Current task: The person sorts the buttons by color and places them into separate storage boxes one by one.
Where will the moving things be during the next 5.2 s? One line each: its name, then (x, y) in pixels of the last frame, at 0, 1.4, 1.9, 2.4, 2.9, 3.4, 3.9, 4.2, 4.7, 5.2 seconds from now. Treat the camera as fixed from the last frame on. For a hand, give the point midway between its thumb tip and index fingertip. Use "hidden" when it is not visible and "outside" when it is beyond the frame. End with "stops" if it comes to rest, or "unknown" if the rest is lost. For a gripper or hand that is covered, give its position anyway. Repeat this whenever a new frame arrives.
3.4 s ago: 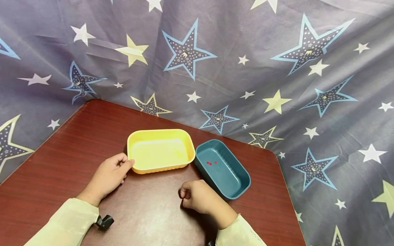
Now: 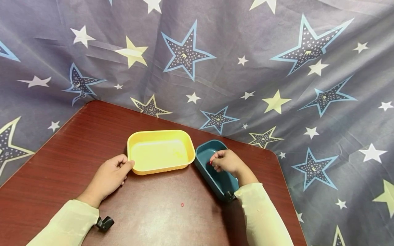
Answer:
small red button: (182, 205) (182, 205) (182, 205) (182, 205) hidden hidden hidden hidden (181, 202) (186, 194)
right hand: (207, 162) (206, 165) (196, 184) (182, 201) (180, 204) (180, 205) (180, 206) (179, 205) (180, 200) (185, 194)

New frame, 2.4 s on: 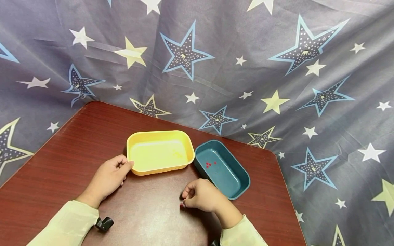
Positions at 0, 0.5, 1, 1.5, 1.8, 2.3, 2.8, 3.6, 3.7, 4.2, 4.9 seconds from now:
small red button: (182, 205) hidden hidden hidden hidden (180, 202) (185, 194) (202, 173) (204, 171) (211, 162) (213, 164)
right hand: (181, 201) (179, 203) (180, 205) (179, 206) (178, 205) (179, 200) (184, 193) (199, 171) (201, 169) (208, 162) (209, 163)

